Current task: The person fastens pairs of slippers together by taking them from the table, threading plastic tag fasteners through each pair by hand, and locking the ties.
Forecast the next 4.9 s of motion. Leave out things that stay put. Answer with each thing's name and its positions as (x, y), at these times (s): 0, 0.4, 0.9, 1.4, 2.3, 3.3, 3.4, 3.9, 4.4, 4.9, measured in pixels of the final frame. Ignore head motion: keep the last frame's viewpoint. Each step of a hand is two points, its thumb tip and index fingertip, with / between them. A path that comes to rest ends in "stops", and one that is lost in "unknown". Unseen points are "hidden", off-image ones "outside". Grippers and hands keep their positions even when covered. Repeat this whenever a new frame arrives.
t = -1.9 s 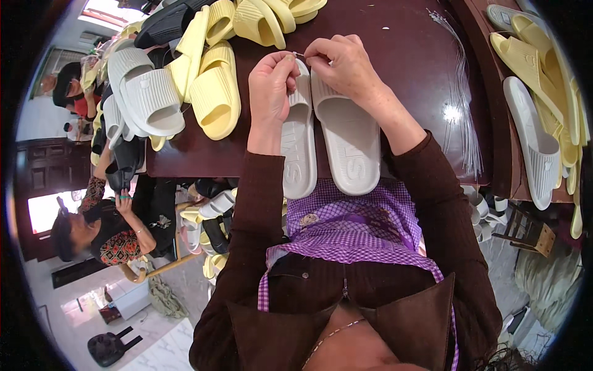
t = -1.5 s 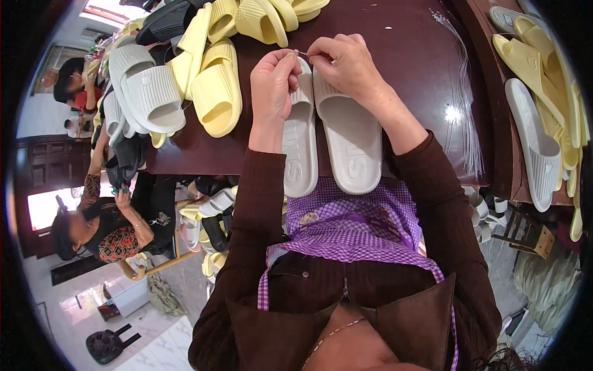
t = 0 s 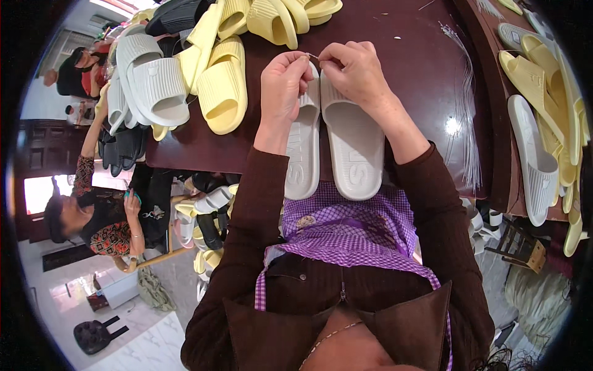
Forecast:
light gray slipper: (303, 137) (303, 137) (303, 138) (304, 138) (304, 141) (302, 121) (317, 117) (443, 21) hidden hidden
light gray slipper: (353, 134) (353, 134) (353, 134) (353, 134) (353, 134) (358, 112) (367, 91) outside hidden hidden
left hand: (306, 57)/(308, 59) (304, 57)/(308, 58) (305, 57)/(309, 58) (305, 58)/(311, 58) (310, 60)/(317, 62) (280, 129)/(273, 110) (289, 127)/(285, 108) (305, 110)/(308, 99) (301, 104)/(298, 91) (229, 117)/(227, 109)

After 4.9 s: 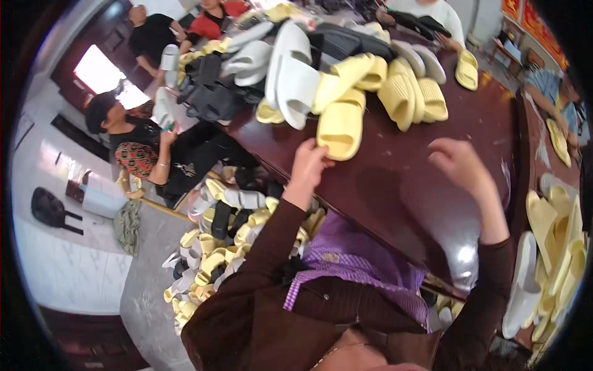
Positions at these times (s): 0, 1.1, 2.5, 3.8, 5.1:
yellow slipper: (341, 126) (408, 204) (441, 209) stops
yellow slipper: hidden (383, 166) (429, 198) stops
bundle of clear plastic tag fasteners: (503, 190) (503, 190) (492, 237) (494, 230) (490, 230)
left hand: (328, 148)/(328, 140) (353, 145)/(363, 149) (467, 171)/(494, 123) (392, 156)/(404, 140) (487, 189)/(494, 182)
right hand: (436, 156)/(433, 145) (438, 222)/(435, 204) (502, 203)/(505, 200) (507, 203)/(508, 203) (505, 194)/(506, 195)

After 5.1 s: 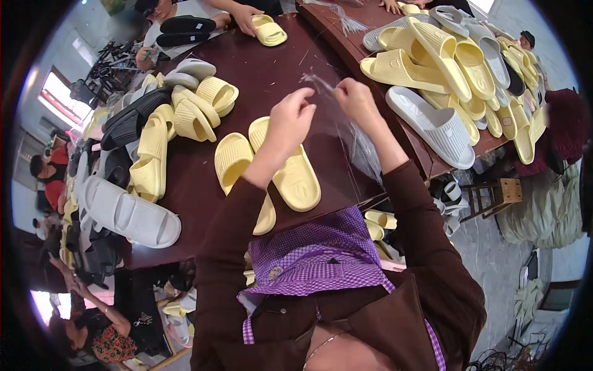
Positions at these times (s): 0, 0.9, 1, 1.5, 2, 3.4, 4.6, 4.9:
bundle of clear plastic tag fasteners: (354, 125) (326, 107) (331, 101) (324, 105) (330, 103) (343, 121) (341, 135) (341, 135)
thin plastic tag fastener: hidden hidden (275, 100) (243, 106) (230, 114) (263, 174) (284, 200) (273, 176)
left hand: (310, 107)/(310, 95) (286, 100)/(288, 101) (266, 97)/(269, 98) (209, 105)/(209, 105) (192, 113)/(192, 117) (238, 147)/(242, 151) (273, 208)/(283, 204) (261, 187)/(268, 174)
right hand: (338, 88)/(340, 88) (327, 118)/(329, 111) (341, 108)/(342, 104) (355, 104)/(353, 101) (358, 107)/(356, 100) (342, 131)/(346, 121) (302, 190)/(286, 186) (284, 182)/(275, 183)

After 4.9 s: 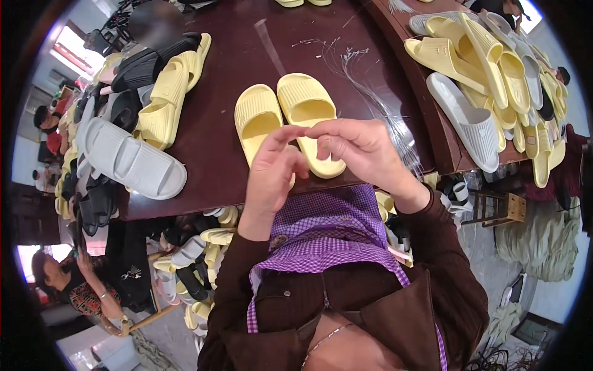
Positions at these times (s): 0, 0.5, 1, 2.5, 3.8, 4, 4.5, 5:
yellow slipper: (309, 113) (309, 113) (309, 113) (309, 113) (309, 113) (309, 113) (309, 113) (319, 124)
thin plastic tag fastener: (308, 134) (331, 187) (335, 193) (298, 159) (313, 120) (321, 78) (305, 68) (311, 65)
left hand: (290, 144)/(299, 132) (326, 208)/(327, 202) (318, 215)/(318, 207) (275, 160)/(280, 156) (297, 128)/(301, 127) (301, 119)/(302, 118) (280, 132)/(287, 129) (273, 150)/(277, 151)
right hand: (323, 142)/(312, 141) (346, 157)/(335, 169) (348, 170)/(337, 176) (313, 167)/(301, 157) (320, 109)/(316, 105) (321, 76)/(322, 73) (306, 71)/(309, 68) (315, 67)/(316, 65)

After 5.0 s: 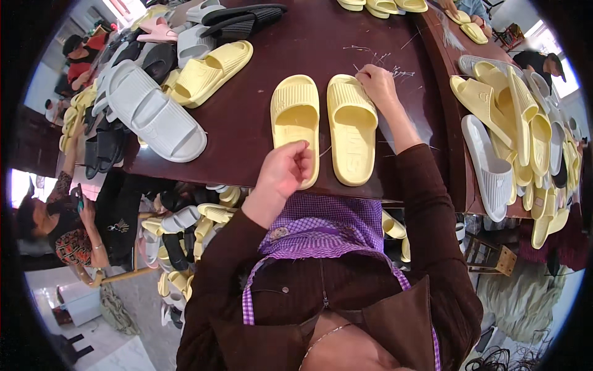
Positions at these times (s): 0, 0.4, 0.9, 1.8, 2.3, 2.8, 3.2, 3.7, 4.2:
yellow slipper: (352, 130) (345, 139) (346, 141) (346, 141) (346, 141) (346, 141) (346, 144) stops
yellow slipper: (296, 125) (295, 131) (296, 130) (295, 131) (295, 131) (305, 137) (314, 132) (319, 127) (317, 127)
thin plastic tag fastener: (357, 71) (328, 74) (292, 80) (287, 77) (302, 58) (326, 66) (331, 75) (332, 78) (330, 82)
left hand: (302, 143)/(305, 145) (305, 110)/(309, 110) (309, 108)/(313, 107) (309, 104)/(311, 104) (309, 110)/(313, 111) (326, 74)/(326, 71) (324, 77)/(325, 78) (325, 77)/(326, 79) (323, 81)/(326, 83)
right hand: (360, 74)/(362, 73) (334, 79)/(333, 78) (300, 78)/(298, 77) (292, 80)/(289, 78) (303, 68)/(301, 64) (328, 67)/(325, 63) (343, 77)/(342, 68) (342, 83)/(342, 80) (340, 85)/(339, 83)

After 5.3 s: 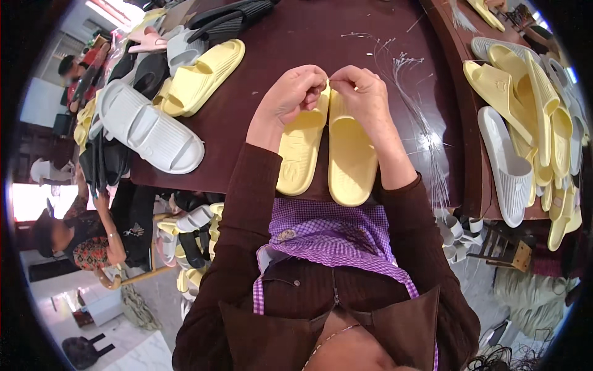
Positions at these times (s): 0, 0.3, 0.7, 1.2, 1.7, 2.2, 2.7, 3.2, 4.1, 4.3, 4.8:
yellow slipper: (352, 147) (352, 146) (353, 146) (354, 145) (355, 132) (397, 71) (371, 80) (419, 46) (555, 82) hidden hidden
yellow slipper: (302, 141) (301, 143) (301, 144) (304, 143) (305, 128) (339, 109) (335, 109) (392, 96) (557, 95) hidden hidden
thin plastic tag fastener: (329, 79) (329, 79) (330, 82) (334, 72) (333, 61) (332, 50) (333, 42) (333, 33) hidden hidden hidden
left hand: (321, 80)/(324, 83) (321, 78)/(324, 81) (325, 78)/(328, 82) (323, 77)/(328, 76) (275, 110)/(278, 105) (299, 89)/(304, 88) (300, 96)/(304, 92) (289, 94)/(293, 89) (284, 93)/(287, 88) (295, 94)/(297, 80) (332, 90)/outside
right hand: (336, 83)/(335, 77) (337, 83)/(336, 78) (338, 82)/(338, 79) (342, 77)/(341, 74) (325, 140)/(341, 137) (372, 76)/(378, 76) (350, 92)/(357, 87) (419, 77)/(425, 65) unknown

